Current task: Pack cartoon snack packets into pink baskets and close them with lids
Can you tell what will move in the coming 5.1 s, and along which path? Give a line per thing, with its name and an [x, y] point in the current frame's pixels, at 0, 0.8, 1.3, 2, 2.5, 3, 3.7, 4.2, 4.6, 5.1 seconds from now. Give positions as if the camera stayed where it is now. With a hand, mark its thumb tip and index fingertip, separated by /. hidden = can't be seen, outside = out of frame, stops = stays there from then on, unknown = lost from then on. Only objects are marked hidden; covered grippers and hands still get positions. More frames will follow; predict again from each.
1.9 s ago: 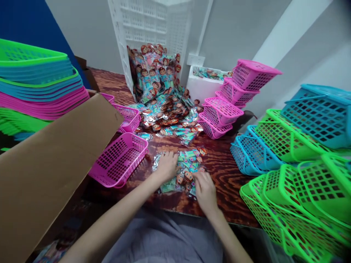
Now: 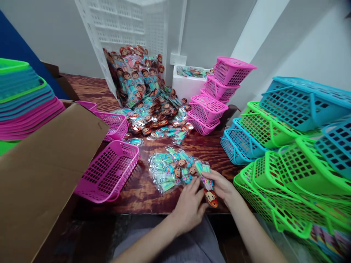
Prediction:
stack of cartoon snack packets: [206, 183] [176, 199] [174, 203] [178, 204] [179, 206] [173, 199] [174, 198] [172, 201] [170, 208] [174, 206]
teal cartoon snack packet: hidden hidden hidden [175, 155] [172, 149] [178, 145] [184, 134] [179, 138] stops
teal cartoon snack packet: hidden hidden hidden hidden hidden hidden [176, 184] [172, 181] [172, 191] hidden
left hand: [206, 206]/[209, 192] [165, 205]/[165, 183] [164, 209]/[160, 188] [171, 207]/[178, 199] [169, 210]/[174, 208] [163, 205]/[170, 200] [165, 203]/[170, 198] [165, 204]/[169, 201] [157, 210]/[164, 201] [163, 206]/[171, 200]
right hand: [202, 174]/[198, 170] [190, 206]/[179, 179] [189, 208]/[177, 196] [182, 203]/[177, 201] [175, 157]/[175, 155] [175, 158]/[172, 155] [186, 134]/[186, 132] [177, 177]/[172, 173] [180, 198]/[171, 189] [175, 169]/[173, 171]

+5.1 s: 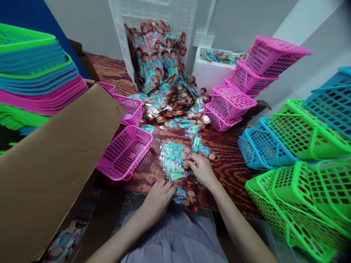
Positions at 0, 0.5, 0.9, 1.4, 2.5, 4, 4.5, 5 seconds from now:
stack of cartoon snack packets: [180, 196] [179, 196] [168, 191] [168, 197] [174, 195] [172, 197] stops
teal cartoon snack packet: [178, 167] [176, 157] [168, 167] [172, 184] hidden hidden hidden hidden
teal cartoon snack packet: hidden hidden hidden hidden [175, 157] [173, 181] [172, 182] [174, 177]
left hand: [170, 193]/[178, 189] [168, 194]/[176, 188] [155, 192]/[164, 183] [157, 196]/[166, 190] [163, 196]/[172, 186] [161, 199]/[171, 188] [158, 198]/[167, 186] [161, 196]/[175, 181]
right hand: [186, 161]/[183, 162] [172, 160]/[173, 149] [176, 172]/[171, 168] [182, 188]/[175, 182] [179, 160]/[180, 158] [182, 187]/[176, 182] [183, 184]/[178, 187] [179, 189]/[175, 190]

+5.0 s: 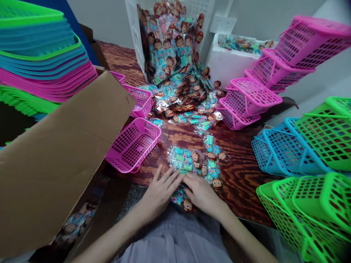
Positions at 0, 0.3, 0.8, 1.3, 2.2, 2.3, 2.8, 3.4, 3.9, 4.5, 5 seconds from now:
teal cartoon snack packet: [184, 155] [184, 156] [192, 153] [187, 174] [185, 178] [186, 178] hidden hidden hidden hidden hidden
teal cartoon snack packet: hidden hidden hidden [210, 173] [210, 173] [210, 173] [208, 167] [181, 171] [183, 173] hidden hidden
teal cartoon snack packet: hidden hidden hidden hidden hidden hidden hidden hidden [183, 162] [183, 173] [184, 175]
right hand: [187, 187]/[183, 187] [183, 157]/[184, 148] [192, 161]/[191, 153] [193, 178]/[189, 177] [195, 186]/[185, 167] [195, 184]/[188, 169] [209, 163]/[205, 159] [192, 168]/[189, 171] [187, 173]/[183, 169] [189, 180]/[188, 174] [191, 181]/[187, 181]

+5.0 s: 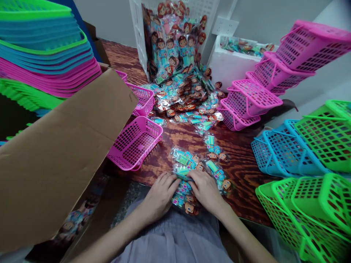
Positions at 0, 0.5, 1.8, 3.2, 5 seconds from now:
teal cartoon snack packet: [218, 175] [218, 175] [218, 175] [210, 176] [211, 169]
left hand: [168, 195]/[181, 181] [171, 191]/[180, 186] [173, 193]/[182, 180] [174, 190]/[186, 176] unknown
right hand: [192, 179]/[188, 180] [189, 173]/[188, 172] [192, 167]/[189, 164] [219, 175]/[216, 169] [197, 115]/[199, 114]

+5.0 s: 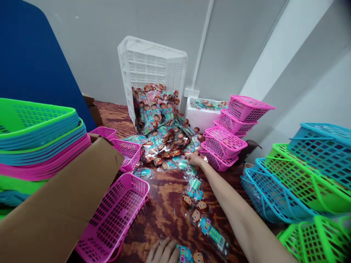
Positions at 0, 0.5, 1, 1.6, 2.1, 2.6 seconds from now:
stack of cartoon snack packets: hidden hidden [184, 257] outside outside outside
teal cartoon snack packet: hidden hidden [192, 159] [182, 206] [179, 242] hidden
right hand: [184, 160]/[186, 158] [183, 162]/[184, 159] [184, 161]/[186, 158] [188, 205]/[181, 194] [188, 249]/[178, 239] outside/[176, 236]

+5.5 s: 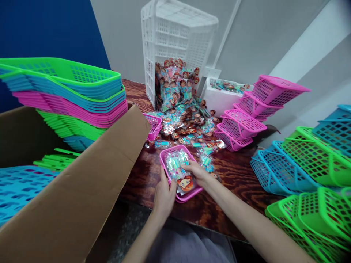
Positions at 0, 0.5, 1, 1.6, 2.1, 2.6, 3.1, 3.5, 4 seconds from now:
right hand: [177, 166]/[178, 164] [179, 165]/[177, 153] [182, 171]/[181, 163] [180, 178]/[181, 158] [187, 173]/[186, 174] [179, 176]/[181, 173] [180, 172]/[180, 172] [185, 174]/[183, 165] [182, 173]/[178, 167]

